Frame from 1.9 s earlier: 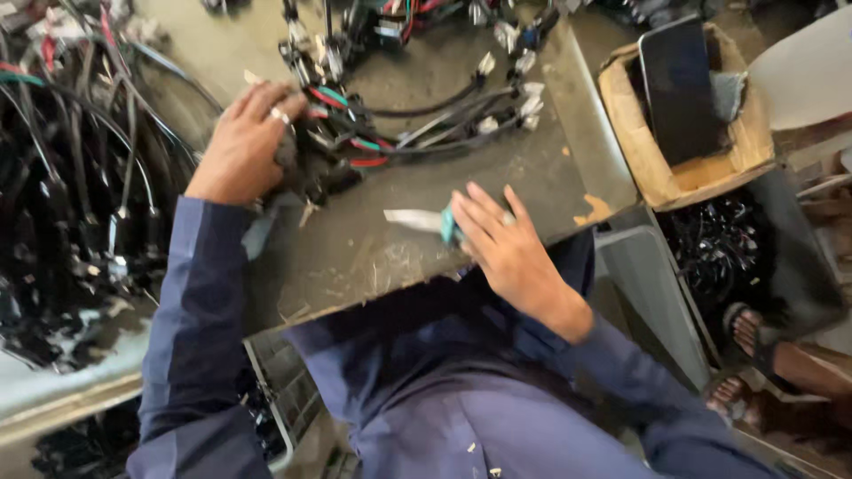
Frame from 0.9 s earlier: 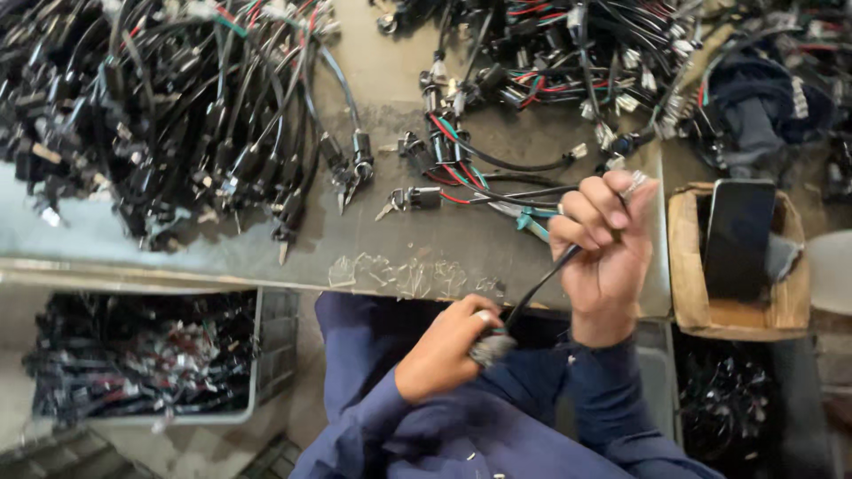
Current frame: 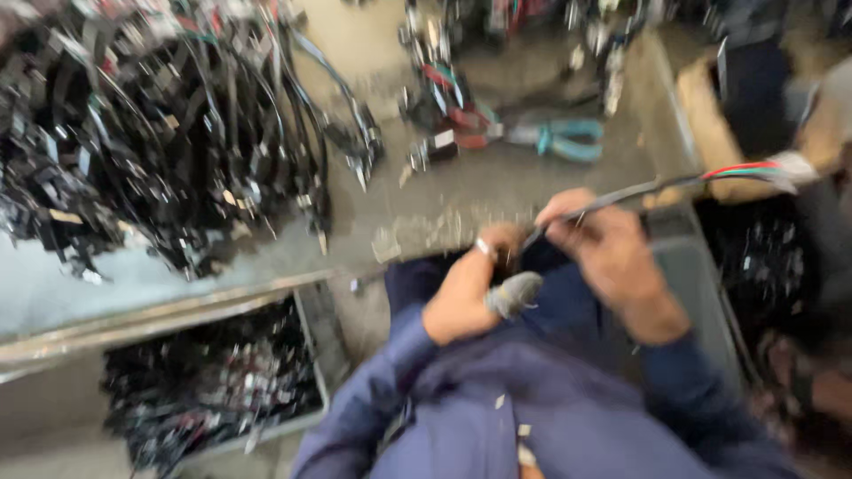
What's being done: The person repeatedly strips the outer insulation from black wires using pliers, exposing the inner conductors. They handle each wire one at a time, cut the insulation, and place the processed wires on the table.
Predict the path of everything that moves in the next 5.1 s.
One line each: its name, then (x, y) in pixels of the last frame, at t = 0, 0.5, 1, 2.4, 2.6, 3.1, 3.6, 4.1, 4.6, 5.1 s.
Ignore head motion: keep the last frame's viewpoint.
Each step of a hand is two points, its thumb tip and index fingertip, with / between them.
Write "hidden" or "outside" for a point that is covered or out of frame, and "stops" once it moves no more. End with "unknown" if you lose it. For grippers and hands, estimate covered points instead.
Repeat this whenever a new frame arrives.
teal-handled needle-nose pliers: (539, 134) (539, 134) (539, 134) (539, 134) (539, 134) (560, 145) (569, 263) (560, 247) (556, 250) (548, 265)
key switch with black cable: (586, 210) (625, 205) (619, 220) (574, 197) (553, 185) (532, 180) (600, 195) (520, 184) (527, 193) (517, 199)
left hand: (528, 283)/(518, 250) (545, 251)/(554, 221) (557, 256)/(578, 208) (555, 252)/(555, 224) (554, 248)/(542, 219) (510, 241)/(498, 225) (543, 260)/(542, 213) (514, 255)/(510, 223) (520, 255)/(511, 246) (502, 268)/(494, 243)
right hand: (553, 227)/(550, 221) (581, 230)/(580, 215) (576, 234)/(588, 201) (554, 260)/(545, 249) (544, 241)/(538, 236) (557, 168)/(587, 145) (570, 280)/(561, 251) (570, 265)/(553, 229) (580, 269)/(549, 241) (555, 275)/(551, 261)

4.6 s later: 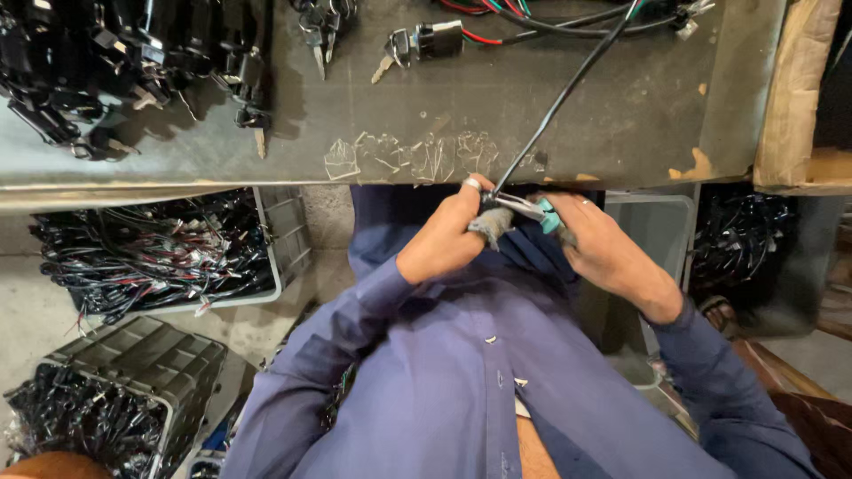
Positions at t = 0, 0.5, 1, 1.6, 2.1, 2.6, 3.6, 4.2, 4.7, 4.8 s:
teal-handled needle-nose pliers: (546, 216) (531, 228) (522, 232) (512, 229) (521, 235) (512, 231) (562, 92) (579, 84) stops
key switch with black cable: (535, 137) (520, 139) (518, 145) (503, 138) (557, 166) (486, 130) hidden hidden hidden hidden
key switch with black cable: hidden hidden hidden hidden hidden hidden outside (641, 194) (629, 151) (612, 158)
left hand: (502, 215)/(495, 199) (478, 221)/(476, 190) (467, 224)/(468, 187) (459, 227)/(460, 175) (513, 266)/(521, 214) (462, 239)/(454, 172) (510, 30)/outside (571, 258)/(587, 230) (530, 228)/(535, 220) (525, 218)/(529, 206)
right hand: (566, 242)/(542, 203) (536, 239)/(536, 223) (516, 258)/(523, 237) (509, 259)/(506, 229) (495, 249)/(485, 217) (499, 248)/(507, 231) (607, 145)/(605, 89) outside/(766, 134) (800, 135)/(691, 157) (616, 172)/(581, 173)

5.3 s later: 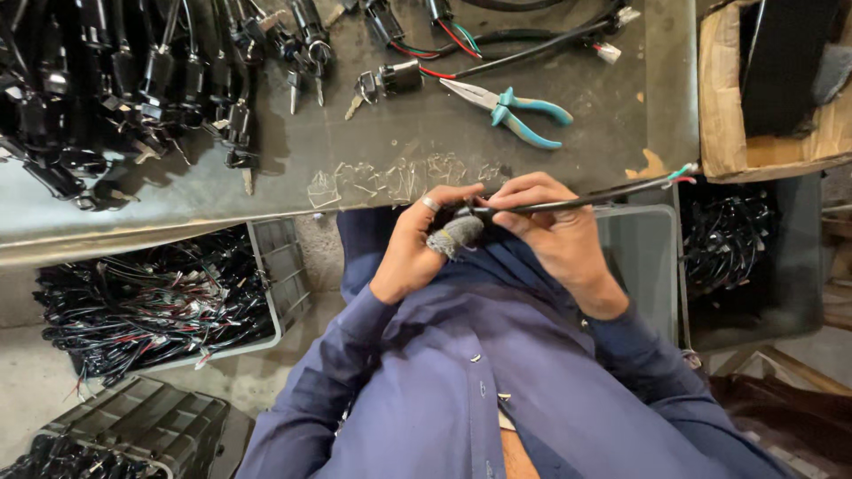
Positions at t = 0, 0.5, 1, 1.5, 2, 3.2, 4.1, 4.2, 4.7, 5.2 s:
teal-handled needle-nose pliers: (503, 108) (503, 108) (503, 108) (503, 108) (503, 108) (504, 232) (504, 221) (505, 227) (497, 229) (486, 239)
key switch with black cable: (539, 206) (558, 214) (517, 176) (525, 188) (549, 200) (502, 172) (476, 157) (475, 163) (472, 164) (472, 175)
left hand: (477, 229)/(481, 190) (487, 256)/(508, 222) (463, 213)/(464, 177) (483, 216)/(493, 193) (503, 229)/(513, 205) (463, 206)/(473, 184) (463, 230)/(459, 213) (466, 226)/(459, 215) (459, 230)/(452, 215) (430, 243)/(424, 205)
right hand: (500, 222)/(501, 209) (506, 239)/(510, 227) (493, 241)/(478, 213) (494, 243)/(485, 224) (507, 243)/(499, 233) (516, 257)/(502, 216) (524, 233)/(510, 207) (521, 235)/(510, 209) (510, 240)/(491, 221) (485, 249)/(489, 235)

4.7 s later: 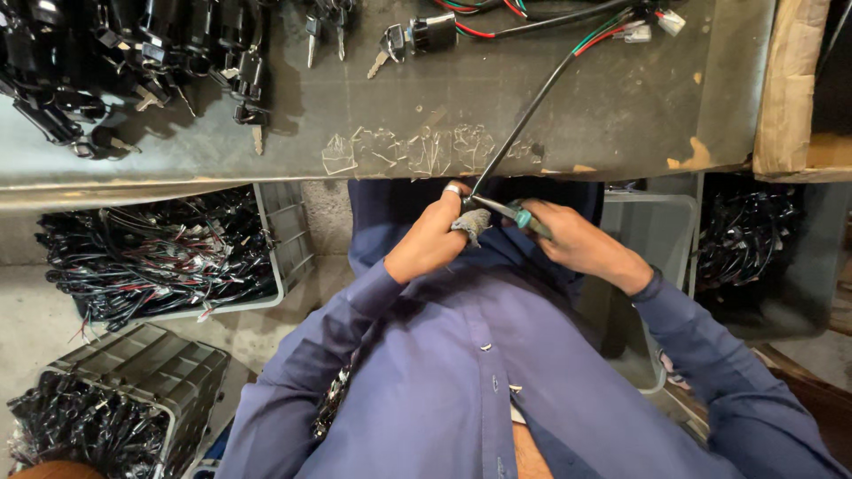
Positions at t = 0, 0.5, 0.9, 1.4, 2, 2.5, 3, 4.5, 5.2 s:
teal-handled needle-nose pliers: (522, 218) (510, 229) (505, 231) (521, 215) (566, 137) (594, 62) stops
key switch with black cable: (506, 145) (504, 157) (501, 149) (478, 140) outside stops
key switch with black cable: (487, 35) (487, 35) (487, 35) (487, 35) (500, 21) (576, 181) (613, 218) (585, 190) (535, 139)
left hand: (483, 216)/(477, 199) (450, 226)/(449, 185) (464, 225)/(459, 189) (444, 220)/(433, 175) (457, 35)/(480, 1) (533, 241)/(540, 224) (520, 266)/(540, 250) (498, 257)/(529, 205) (502, 193)/(501, 153)
right hand: (534, 231)/(516, 209) (507, 239)/(513, 225) (501, 247)/(500, 222) (518, 230)/(518, 208) (579, 160)/(596, 115) (817, 31)/(762, 42) outside (538, 225)/(544, 210) (517, 227)/(512, 187)

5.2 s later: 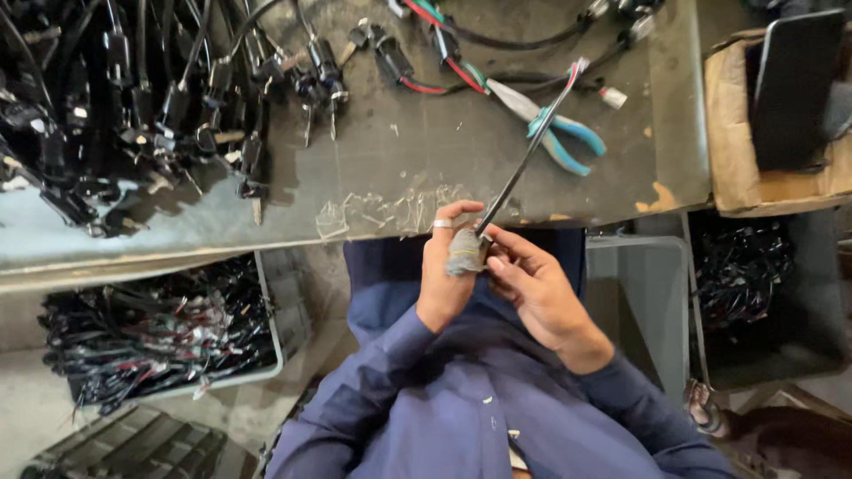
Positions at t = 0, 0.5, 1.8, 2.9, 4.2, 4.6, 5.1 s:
teal-handled needle-nose pliers: (542, 122) (542, 122) (543, 264) (513, 268) (508, 271) (513, 282) (506, 157)
key switch with black cable: (506, 190) (544, 218) (564, 250) (488, 194) (501, 215) (508, 213) hidden
left hand: (481, 240)/(476, 206) (512, 263)/(508, 230) (501, 273)/(506, 241) (466, 268)/(458, 246) (481, 289)/(485, 240) (467, 289)/(459, 237) (330, 73)/(323, 41)
right hand: (500, 269)/(490, 234) (513, 270)/(502, 247) (540, 269)/(528, 238) (515, 281)/(508, 258) (492, 280)/(480, 262) (498, 290)/(504, 274) (512, 199)/(528, 145)

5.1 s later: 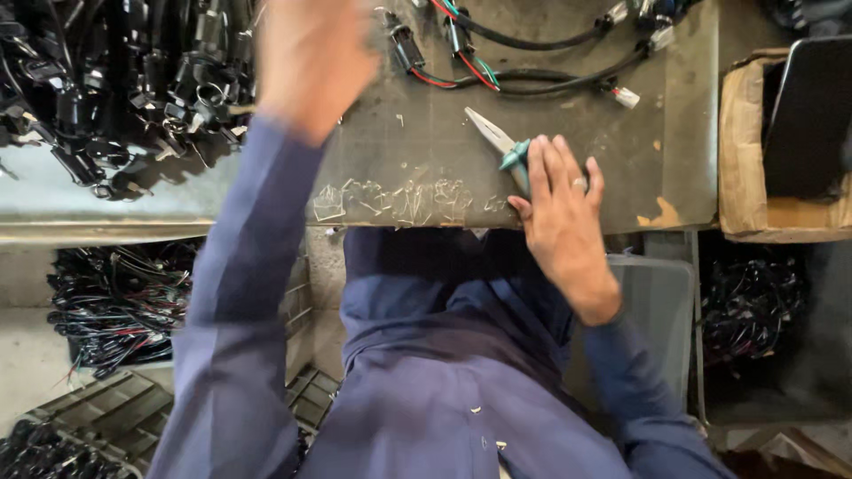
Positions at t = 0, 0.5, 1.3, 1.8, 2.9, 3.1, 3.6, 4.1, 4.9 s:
teal-handled needle-nose pliers: (515, 156) (536, 138) (536, 138) (536, 138) (536, 138) (536, 138) (536, 138) (536, 138) (510, 290)
key switch with black cable: hidden (473, 26) (597, 269) (559, 239) (497, 205) (495, 208) (544, 232) (531, 228) (512, 204)
left hand: (345, 51)/(341, 18) (486, 114)/(506, 36) (527, 311)/(530, 291) (499, 273)/(508, 263) (462, 257)/(457, 238) (473, 256)/(467, 231) (508, 264)/(512, 234) (494, 242)/(500, 222) (470, 239)/(475, 213)
right hand: (515, 198)/(537, 144) (573, 178)/(563, 127) (777, 187)/(732, 229) (594, 217)/(555, 224) (497, 271)/(487, 245) (478, 290)/(477, 254) (512, 271)/(505, 255) (488, 258)/(488, 240) (497, 317)/(494, 280)

